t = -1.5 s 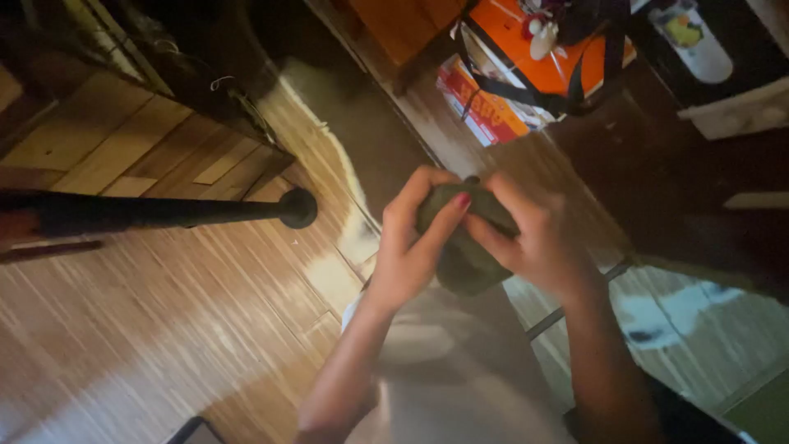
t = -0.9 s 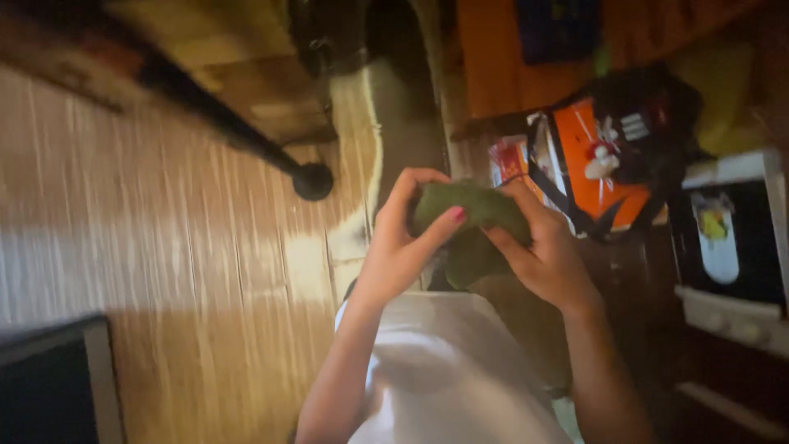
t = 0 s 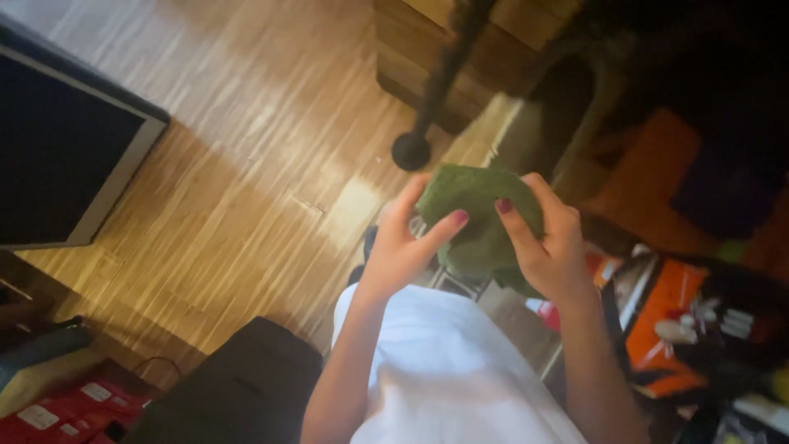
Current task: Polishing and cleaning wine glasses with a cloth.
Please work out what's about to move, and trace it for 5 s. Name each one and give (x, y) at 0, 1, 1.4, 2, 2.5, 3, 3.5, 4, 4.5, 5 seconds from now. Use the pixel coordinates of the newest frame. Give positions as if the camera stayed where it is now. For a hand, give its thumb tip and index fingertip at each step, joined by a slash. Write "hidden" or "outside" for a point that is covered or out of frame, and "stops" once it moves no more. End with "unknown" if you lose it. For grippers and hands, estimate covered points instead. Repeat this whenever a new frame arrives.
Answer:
green cloth: (478, 222) outside outside outside outside outside outside outside outside outside
left hand: (462, 216)/(455, 184) outside outside outside outside outside outside outside outside outside
right hand: (499, 201)/(505, 197) outside outside outside outside outside outside outside outside outside

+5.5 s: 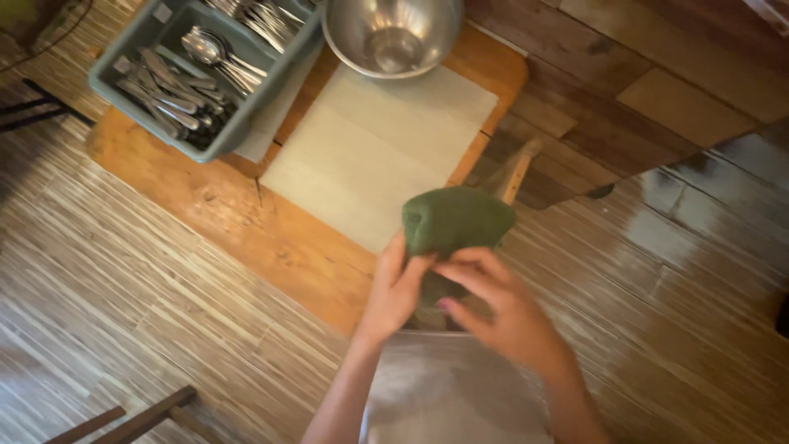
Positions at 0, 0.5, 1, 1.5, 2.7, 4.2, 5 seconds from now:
green cloth: (454, 228) (442, 202) (502, 117) (542, 99) (485, 127) outside outside
left hand: (427, 250)/(432, 225) (430, 218)/(412, 175) (460, 130)/(420, 118) (521, 135)/(504, 102) (494, 135)/(460, 121) outside outside
right hand: (443, 310)/(444, 264) (466, 214)/(464, 180) (544, 137)/(522, 71) (565, 106)/(552, 79) (524, 127)/(529, 85) outside outside

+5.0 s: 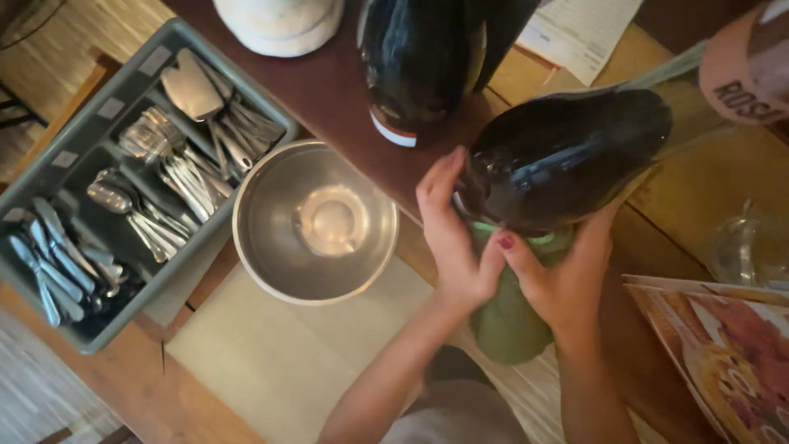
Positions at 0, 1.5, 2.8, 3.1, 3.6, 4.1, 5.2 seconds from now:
green cloth: (510, 308) outside outside outside outside outside outside
dark wine bottle with pink foil top: (579, 154) outside outside outside outside outside outside
left hand: (505, 228)/(453, 163) outside outside/(181, 439) outside outside outside outside
right hand: (497, 230)/(574, 170) outside outside/(223, 437) outside outside outside outside

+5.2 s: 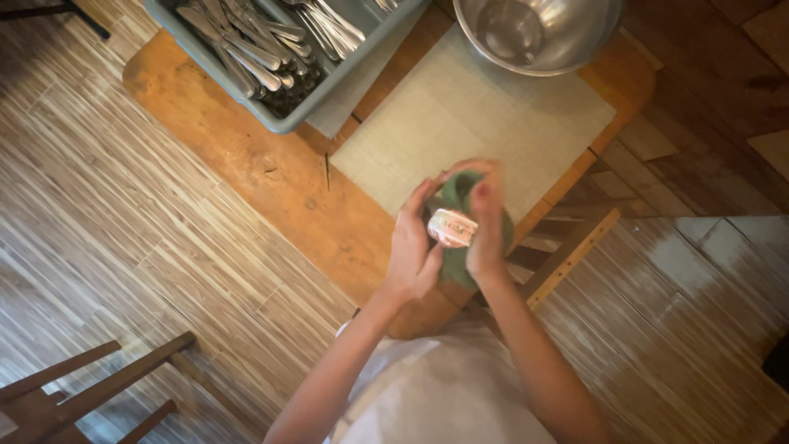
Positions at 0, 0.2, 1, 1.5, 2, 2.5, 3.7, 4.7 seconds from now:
green cloth: (466, 241) (455, 266) (456, 251) (448, 262) (462, 225) (439, 253) (463, 191) (491, 219)
dark wine bottle with pink foil top: (446, 224) (446, 225) (444, 225) (442, 202) (427, 201) (427, 192) (431, 190) (460, 188)
left hand: (444, 234)/(424, 182) (447, 239)/(430, 178) (436, 243)/(430, 192) (445, 223)/(446, 177) (422, 229)/(403, 170) (414, 223)/(424, 152) (445, 207)/(422, 158) (454, 208)/(470, 147)
right hand: (483, 186)/(464, 176) (451, 217)/(447, 199) (478, 187)/(464, 184) (483, 184)/(473, 186) (457, 167)/(439, 170) (462, 178)/(455, 169) (509, 137)/(485, 139) (577, 137)/(553, 147)

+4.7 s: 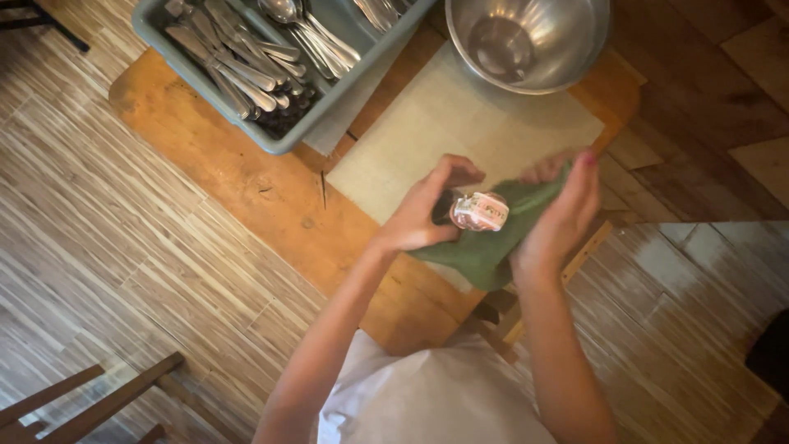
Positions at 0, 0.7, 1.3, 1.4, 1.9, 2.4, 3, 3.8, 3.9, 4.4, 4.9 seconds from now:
green cloth: (496, 241) (447, 272) (451, 277) (464, 273) (487, 202) (478, 195) (485, 202) (498, 211) (495, 217) (498, 207) (498, 207)
dark wine bottle with pink foil top: (464, 211) (454, 208) (441, 218) (442, 223) (451, 223) (452, 225) (454, 228) stops
left hand: (458, 230)/(472, 170) (453, 225)/(448, 176) (460, 235)/(441, 200) (457, 246)/(444, 207) (450, 246)/(441, 205) (448, 247)/(441, 204) (454, 246)/(445, 201) (444, 256)/(447, 196) (440, 257)/(455, 196) (462, 261)/(444, 205) (441, 262)/(448, 200)
right hand: (579, 161)/(554, 170) (467, 192)/(472, 185) (474, 243)/(477, 218) (493, 238)/(502, 211) (471, 220)/(452, 189) (505, 196)/(485, 188) (475, 227)/(476, 200) (471, 242)/(481, 210) (471, 234)/(476, 209) (490, 226)/(481, 208) (478, 224)/(475, 200)

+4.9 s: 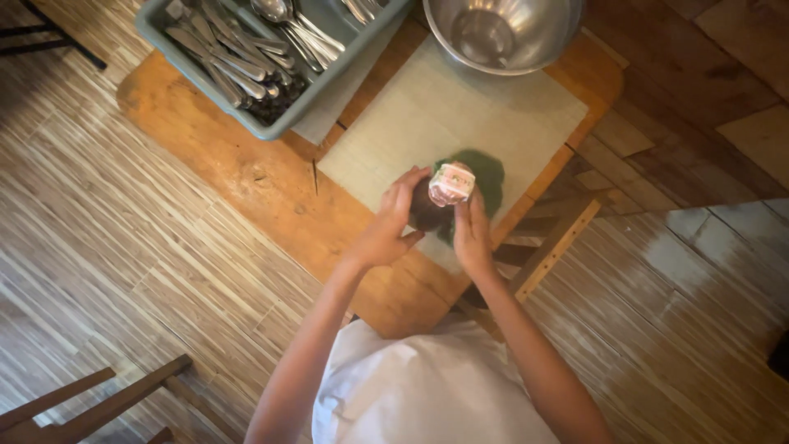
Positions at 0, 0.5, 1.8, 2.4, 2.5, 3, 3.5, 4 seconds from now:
green cloth: (478, 183) (481, 198) (492, 186) (462, 236) (468, 229) (484, 199) (464, 220) (478, 205)
dark wine bottle with pink foil top: (439, 197) (439, 198) (447, 191) (451, 193) (453, 194) (449, 188) stops
left hand: (424, 236)/(426, 172) (439, 236)/(429, 169) (441, 233)/(423, 172) (449, 223)/(454, 175) (455, 220)/(453, 172) (448, 207)/(441, 165) stops
right hand: (459, 199)/(456, 177) (470, 201)/(469, 181) (485, 180)/(489, 169) (464, 221)/(476, 211) (486, 204)/(491, 193) (462, 209)/(478, 199) (478, 205)/(483, 200) (465, 208)/(479, 199)

